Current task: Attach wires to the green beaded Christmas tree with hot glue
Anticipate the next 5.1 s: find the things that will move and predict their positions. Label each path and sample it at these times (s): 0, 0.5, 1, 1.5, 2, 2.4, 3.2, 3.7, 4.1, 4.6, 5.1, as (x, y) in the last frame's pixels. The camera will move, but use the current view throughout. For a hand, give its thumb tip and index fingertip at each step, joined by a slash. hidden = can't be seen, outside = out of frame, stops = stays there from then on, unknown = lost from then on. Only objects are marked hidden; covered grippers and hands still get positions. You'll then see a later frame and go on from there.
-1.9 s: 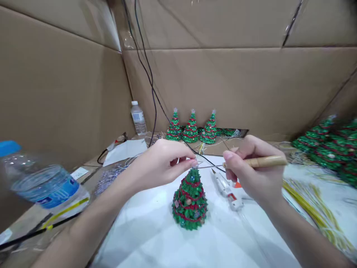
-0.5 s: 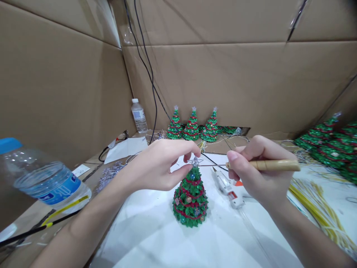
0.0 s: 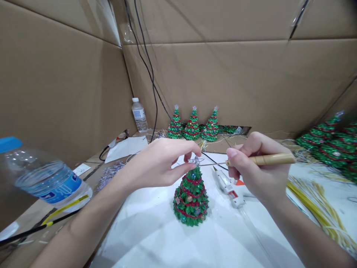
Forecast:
wooden-handled awl: (251, 161) (257, 160) (269, 156) (254, 159) (252, 157) (249, 151) (237, 148) (230, 150) (249, 152) (255, 154) (246, 152)
left hand: (193, 164)/(197, 161) (193, 169)/(197, 164) (187, 155)/(185, 161) (180, 146)/(179, 145) (189, 148)/(193, 148) (197, 158)/(192, 167) stops
right hand: (227, 150)/(246, 169) (230, 149)/(253, 167) (243, 142)/(266, 161) (228, 150)/(250, 167) (227, 149)/(247, 165) (226, 144)/(245, 156) (220, 142)/(237, 149) (214, 145)/(231, 154) (227, 143)/(248, 156) (231, 144)/(255, 159) (227, 144)/(248, 157)

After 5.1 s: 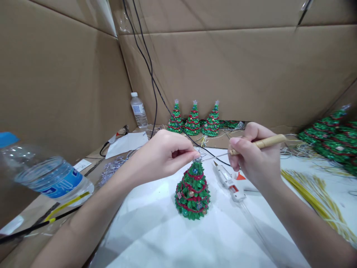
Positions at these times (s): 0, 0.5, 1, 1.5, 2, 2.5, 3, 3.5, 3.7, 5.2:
wooden-handled awl: (249, 147) (237, 144) (233, 143) (227, 158) (236, 154) (237, 154) (236, 153) (234, 154) (234, 154) (232, 157)
left hand: (198, 155)/(192, 164) (197, 154)/(192, 165) (194, 154)/(186, 166) (185, 163)/(188, 164) (185, 161)/(191, 162) (189, 158)/(189, 163) (188, 159)/(192, 162) (192, 160)/(190, 163) (195, 160)/(189, 162) (192, 164)/(188, 162)
right hand: (229, 138)/(250, 151) (223, 137)/(239, 146) (221, 139)/(232, 147) (232, 162)/(221, 162) (230, 158)/(233, 161) (232, 159)/(234, 160) (234, 158)/(235, 159) (234, 158)/(233, 159) (234, 158)/(234, 158) (227, 161)/(228, 163)

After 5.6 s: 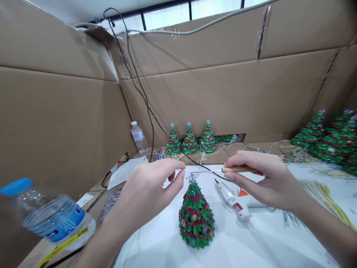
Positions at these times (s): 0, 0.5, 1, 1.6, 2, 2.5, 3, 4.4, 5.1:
wooden-handled awl: (231, 170) (234, 167) (233, 182) (229, 185) (230, 182) (228, 179) (228, 186) (210, 202) (228, 174)
left hand: (180, 174)/(184, 174) (173, 165)/(170, 176) (184, 175)/(186, 184) (186, 184)/(186, 188) (191, 183)/(185, 189) (189, 185)/(183, 189) (189, 193)/(189, 186) (184, 187)/(187, 188) (184, 185)/(185, 187)
right hand: (228, 174)/(229, 175) (230, 172)/(231, 173) (230, 185)/(228, 187) (227, 188)/(228, 191) (227, 184)/(229, 190) (219, 178)/(229, 187) (221, 185)/(232, 193) (219, 212)/(216, 216) (215, 170)/(236, 181)

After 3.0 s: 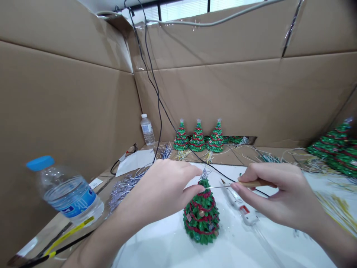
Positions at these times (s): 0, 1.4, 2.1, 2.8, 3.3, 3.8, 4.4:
wooden-handled awl: (243, 185) (226, 198) (243, 173) (244, 184) (234, 189) (246, 179) (241, 175)
left hand: (200, 188)/(200, 181) (195, 181)/(198, 182) (195, 179)/(195, 181) (196, 180)/(193, 182) (197, 180)/(192, 184) (197, 178)/(193, 182) (197, 182)/(196, 178)
right hand: (236, 183)/(246, 193) (238, 209)/(231, 213) (229, 167)/(251, 181) (236, 178)/(253, 197) (235, 190)/(248, 210) (236, 170)/(257, 191) (231, 169)/(252, 183)

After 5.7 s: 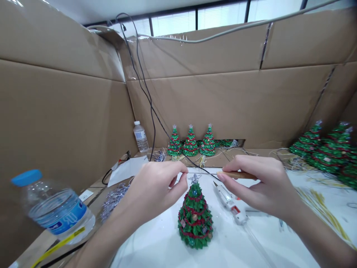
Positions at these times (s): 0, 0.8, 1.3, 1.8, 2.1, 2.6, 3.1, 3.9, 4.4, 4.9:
wooden-handled awl: (229, 175) (241, 171) (242, 170) (243, 169) (245, 168) (245, 166) (249, 170) (230, 192) (220, 203) (223, 206)
left hand: (183, 176)/(185, 180) (176, 163)/(173, 171) (184, 168)/(176, 181) (194, 178)/(205, 176) (194, 183)/(201, 176) (199, 188)/(192, 182) (196, 173)/(185, 185) (197, 173)/(180, 184) (197, 173)/(179, 184) (198, 176)/(180, 187)
right hand: (222, 174)/(227, 179) (230, 168)/(235, 177) (230, 167)/(236, 176) (234, 166)/(239, 176) (234, 166)/(240, 175) (236, 166)/(240, 172) (238, 169)/(247, 178) (225, 189)/(234, 201) (230, 212)/(233, 230) (227, 211)/(233, 226)

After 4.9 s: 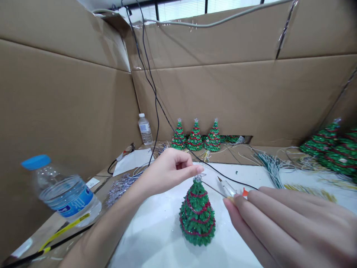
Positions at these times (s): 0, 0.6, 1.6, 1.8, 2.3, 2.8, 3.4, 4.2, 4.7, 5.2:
wooden-handled awl: (232, 199) (232, 199) (230, 173) (221, 178) (239, 181) (236, 192) (235, 176) (221, 180) stops
right hand: (237, 206)/(243, 221) (242, 204)/(247, 225) (220, 174)/(238, 187) (215, 177)/(234, 191) (229, 179)/(251, 192) (235, 189)/(256, 217) (222, 176)/(245, 189) (216, 184)/(234, 189) (214, 176)/(229, 185) (217, 175)/(229, 184)

